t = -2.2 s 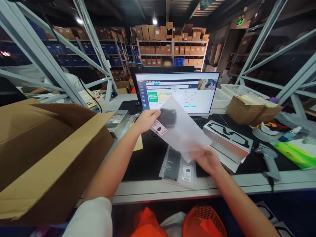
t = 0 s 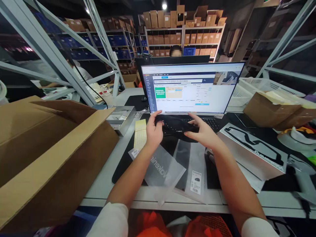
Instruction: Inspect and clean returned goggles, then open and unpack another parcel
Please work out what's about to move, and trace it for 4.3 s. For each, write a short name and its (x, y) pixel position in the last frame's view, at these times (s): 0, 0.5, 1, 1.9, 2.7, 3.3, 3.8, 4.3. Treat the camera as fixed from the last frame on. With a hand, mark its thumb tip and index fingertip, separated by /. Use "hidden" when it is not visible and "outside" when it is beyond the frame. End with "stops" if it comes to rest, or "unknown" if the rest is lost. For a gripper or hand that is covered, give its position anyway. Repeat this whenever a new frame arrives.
black fabric headband: (178, 126) (177, 128) (165, 129) (183, 128) (187, 123) (203, 126) (199, 120) (179, 120)
left hand: (161, 120)/(161, 112) (155, 121)/(160, 109) (144, 111)/(148, 108) (168, 128)/(170, 129) (168, 127)/(167, 124) (191, 145)/(193, 145) (176, 134)/(173, 135) (158, 118)/(156, 114)
right hand: (186, 132)/(187, 114) (190, 127)/(192, 130) (184, 134)/(186, 132) (196, 121)/(195, 120) (203, 118)/(206, 114) (217, 119)/(223, 98) (222, 114)/(226, 100) (204, 124)/(199, 111)

